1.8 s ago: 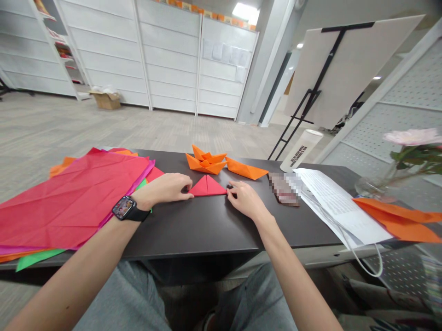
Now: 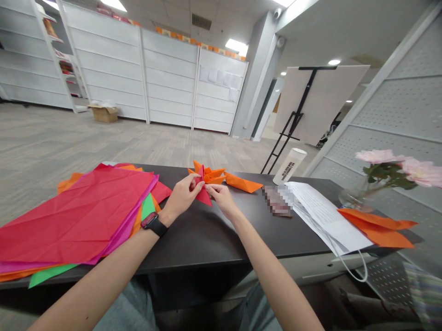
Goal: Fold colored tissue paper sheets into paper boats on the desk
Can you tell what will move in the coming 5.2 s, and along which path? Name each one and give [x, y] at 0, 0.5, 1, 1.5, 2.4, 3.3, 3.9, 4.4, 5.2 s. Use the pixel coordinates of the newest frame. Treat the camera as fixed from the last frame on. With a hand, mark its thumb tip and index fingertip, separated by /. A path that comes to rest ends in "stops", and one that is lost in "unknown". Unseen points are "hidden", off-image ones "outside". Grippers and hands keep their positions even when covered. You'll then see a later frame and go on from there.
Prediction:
red folded paper boat: [202, 188] [204, 185] [204, 187] [205, 185] [206, 198] [204, 204] stops
left hand: [203, 183]/[202, 182] [203, 185]/[200, 182] [205, 185]/[200, 181] [199, 185]/[196, 183] [200, 194]/[203, 191] unknown
right hand: [204, 187]/[199, 191] [205, 190]/[199, 191] [205, 190]/[206, 183] [213, 186]/[215, 181] [213, 193]/[207, 193] [213, 208]/[202, 201] [208, 217]/[201, 203] [206, 214]/[200, 204] [204, 217]/[199, 201]

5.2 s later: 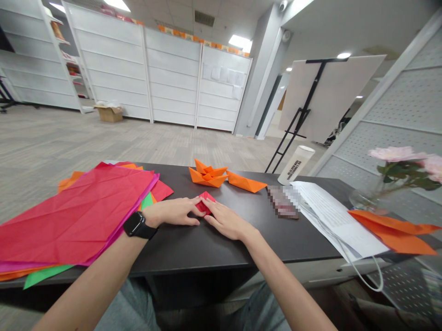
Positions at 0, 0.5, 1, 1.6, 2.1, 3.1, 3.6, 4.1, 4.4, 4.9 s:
red folded paper boat: [204, 203] [202, 204] [209, 202] [206, 201] [205, 201] [210, 195] [211, 192] [213, 192] stops
left hand: [198, 224]/[205, 220] [201, 207]/[205, 199] [205, 199]/[203, 189] [203, 193]/[198, 182] [205, 189]/[202, 183] [202, 183]/[198, 182] [197, 187]/[197, 186] [205, 192]/[202, 191] stops
right hand: [205, 218]/[200, 201] [206, 216]/[200, 203] [220, 198]/[215, 190] [217, 196]/[213, 198] [220, 200]/[216, 199] [228, 191]/[225, 192] [229, 193]/[223, 190] [224, 192]/[222, 190] stops

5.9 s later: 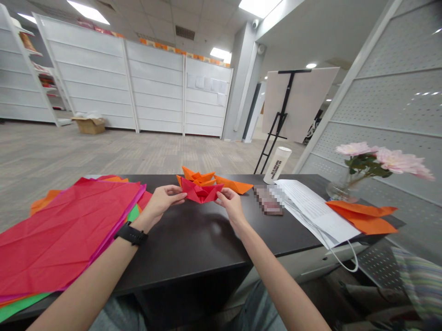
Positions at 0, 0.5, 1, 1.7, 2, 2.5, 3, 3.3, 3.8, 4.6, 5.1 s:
red folded paper boat: [201, 193] [201, 194] [200, 203] [202, 207] [202, 207] [199, 193] [200, 192] [198, 193] [199, 196] [195, 198] [205, 202]
left hand: [189, 195]/[183, 192] [189, 195]/[185, 191] [193, 199]/[190, 197] [197, 202]/[197, 197] [199, 202]/[198, 199] [190, 193]/[187, 190] [188, 192]/[180, 188] [192, 196]/[189, 190] [193, 198]/[191, 193] [190, 196]/[187, 193] [198, 208]/[198, 197]
right hand: [216, 192]/[218, 192] [216, 192]/[220, 192] [206, 208]/[198, 197] [206, 200]/[204, 201] [208, 198]/[205, 198] [213, 192]/[212, 193] [213, 193]/[215, 191] [213, 192]/[216, 191] [207, 200]/[210, 194] [207, 199]/[207, 196] [215, 209]/[215, 203]

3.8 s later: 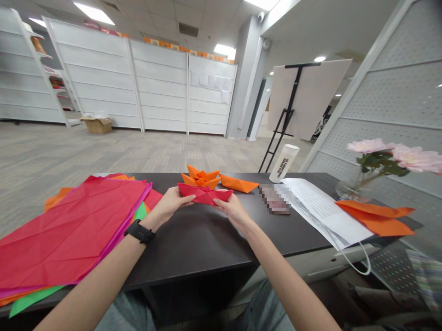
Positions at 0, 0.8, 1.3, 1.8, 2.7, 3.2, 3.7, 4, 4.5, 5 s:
red folded paper boat: [204, 195] [201, 196] [210, 200] [216, 195] [236, 193] [236, 192] [238, 193] [234, 194] [235, 193] [241, 193]
left hand: [199, 197]/[196, 191] [196, 195]/[192, 192] [204, 207]/[203, 195] [202, 208]/[198, 199] [202, 209]/[197, 202] stops
right hand: [213, 199]/[215, 193] [212, 198]/[213, 195] [220, 208]/[220, 202] [226, 196]/[223, 196] [243, 193]/[237, 192] [245, 191]/[240, 190] [243, 193]/[240, 191] [245, 194]/[241, 193] [244, 194]/[240, 193] [249, 183]/[244, 175]

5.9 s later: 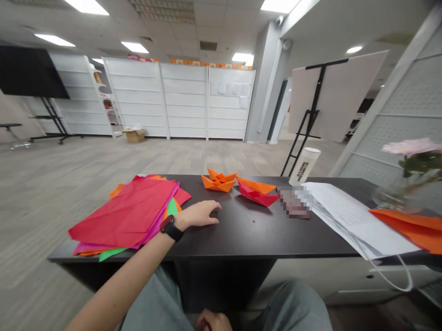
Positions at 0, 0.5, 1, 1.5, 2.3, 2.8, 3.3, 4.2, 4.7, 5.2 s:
red tissue paper sheet: [129, 211] [129, 211] [129, 211] [127, 209] [132, 197] [124, 219] [124, 221] [137, 212] [229, 243] [235, 251]
magenta tissue paper sheet: [157, 223] [157, 223] [157, 223] [157, 223] [132, 223] [143, 229] [157, 239] [129, 223] stops

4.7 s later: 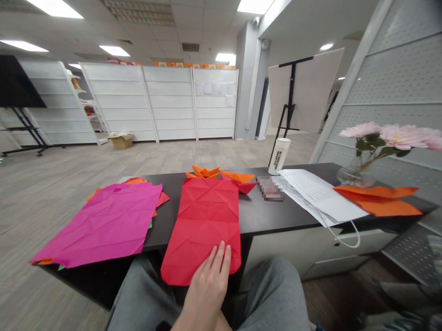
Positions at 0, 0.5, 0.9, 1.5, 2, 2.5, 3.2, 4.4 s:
red tissue paper sheet: [206, 225] [210, 231] [203, 235] [200, 221] [197, 207] [203, 208] [202, 206] [203, 220]
left hand: [215, 271]/[230, 247] [197, 245]/[201, 227] [159, 257]/[190, 234] [172, 246]/[185, 236] [182, 216]/[181, 216] [186, 220]/[191, 213] [206, 248]/[210, 221] [190, 236]/[193, 235]

